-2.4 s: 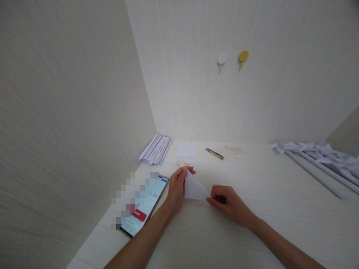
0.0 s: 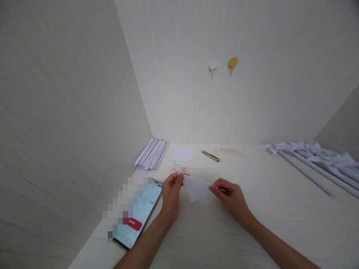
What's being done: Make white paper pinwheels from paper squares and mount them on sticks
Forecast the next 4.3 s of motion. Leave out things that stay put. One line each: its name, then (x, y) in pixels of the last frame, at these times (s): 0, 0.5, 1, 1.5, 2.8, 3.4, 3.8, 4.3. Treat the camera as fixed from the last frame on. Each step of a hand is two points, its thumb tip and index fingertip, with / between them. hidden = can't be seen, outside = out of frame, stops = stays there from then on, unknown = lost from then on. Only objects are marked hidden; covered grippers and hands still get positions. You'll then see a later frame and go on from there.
white creased paper square: (195, 188) (208, 187) (211, 187) (210, 189) (208, 194) (220, 195) (214, 205) (214, 202)
left hand: (184, 176)/(185, 178) (192, 179)/(194, 178) (197, 181)/(199, 180) (195, 179)/(200, 177) (193, 179)/(200, 183) (209, 194)/(210, 199) (210, 195)/(207, 204) (208, 191)/(197, 202)
right hand: (210, 186)/(214, 194) (221, 177)/(214, 176) (225, 174)/(217, 177) (222, 175)/(215, 178) (221, 179)/(215, 184) (225, 175)/(222, 185) (215, 185)/(214, 195) (217, 182)/(219, 195)

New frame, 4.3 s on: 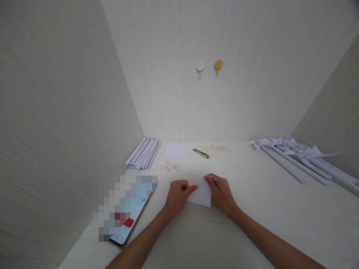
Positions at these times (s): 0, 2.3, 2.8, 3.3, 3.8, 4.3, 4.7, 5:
white creased paper square: (202, 194) (184, 190) (185, 190) (194, 183) (194, 189) (193, 190) (187, 187) (187, 181)
left hand: (196, 185)/(186, 195) (179, 174)/(177, 183) (179, 174)/(177, 183) (189, 169)/(188, 177) (193, 172)/(191, 179) (189, 170)/(190, 174) (179, 166)/(183, 171) (178, 165)/(183, 171)

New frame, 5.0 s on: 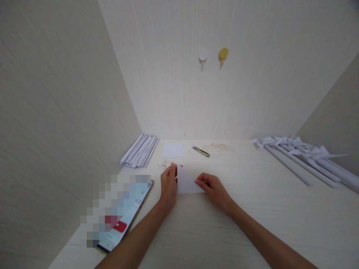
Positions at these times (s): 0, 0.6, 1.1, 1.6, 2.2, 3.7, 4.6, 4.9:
white creased paper square: (187, 182) (187, 172) (189, 175) (197, 175) (183, 164) (179, 160) stops
small thread snips: (201, 151) (201, 151) (201, 151) (201, 151) (198, 150) (192, 171) (190, 173) (190, 174)
left hand: (177, 164)/(182, 170) (185, 168)/(184, 176) (188, 170)/(186, 176) (196, 178)/(194, 178) (185, 168)/(185, 168) (183, 166)/(184, 172) (181, 166)/(180, 164) (182, 166)/(180, 165)
right hand: (196, 181)/(198, 187) (198, 183)/(194, 179) (195, 182)/(196, 181) (199, 178)/(201, 182) (200, 151)/(199, 152) (192, 171)/(188, 180) (191, 173)/(190, 184) (191, 174)/(191, 185)

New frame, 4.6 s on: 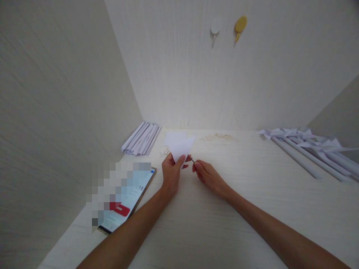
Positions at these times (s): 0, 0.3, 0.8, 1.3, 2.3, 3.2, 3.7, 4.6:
white creased paper square: (181, 148) (181, 148) (182, 148) (183, 150) (182, 150) (195, 166) (202, 168) (199, 165)
small thread snips: (194, 162) (194, 162) (194, 162) (194, 166) (194, 165) (219, 153) (219, 153) (212, 153)
left hand: (185, 154)/(184, 153) (186, 154)/(184, 153) (185, 153)/(184, 154) (183, 154)/(183, 156) (182, 153)/(182, 155) (191, 157)/(205, 162) (205, 168)/(204, 162) (194, 159)/(200, 161)
right hand: (195, 162)/(194, 173) (195, 162)/(195, 174) (194, 163)/(196, 175) (194, 163)/(195, 175) (195, 163)/(197, 176) (208, 153)/(212, 160) (208, 155)/(211, 157) (204, 162)/(203, 153)

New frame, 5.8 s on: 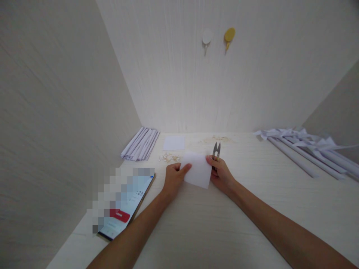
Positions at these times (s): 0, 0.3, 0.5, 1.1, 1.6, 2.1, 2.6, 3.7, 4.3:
white creased paper square: (196, 170) (195, 162) (194, 163) (175, 150) stops
small thread snips: (216, 156) (221, 155) (220, 155) (194, 163) (194, 166) stops
left hand: (190, 163)/(183, 175) (176, 157)/(183, 163) (196, 167)/(192, 172) (181, 158)/(180, 159) (184, 158)/(183, 159) stops
right hand: (205, 156)/(211, 164) (209, 154)/(214, 162) (208, 154)/(214, 162) (195, 163)/(190, 172) (195, 162)/(192, 175) (195, 164)/(194, 178) (195, 165)/(195, 178) (194, 165)/(197, 178) (194, 166)/(198, 179)

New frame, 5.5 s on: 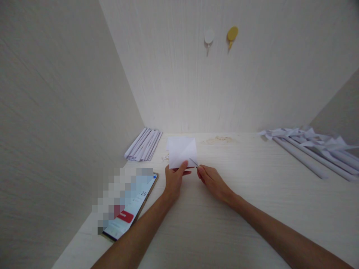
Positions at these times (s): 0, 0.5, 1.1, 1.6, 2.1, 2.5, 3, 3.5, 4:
left hand: (189, 161)/(187, 158) (190, 162)/(189, 160) (191, 163)/(190, 161) stops

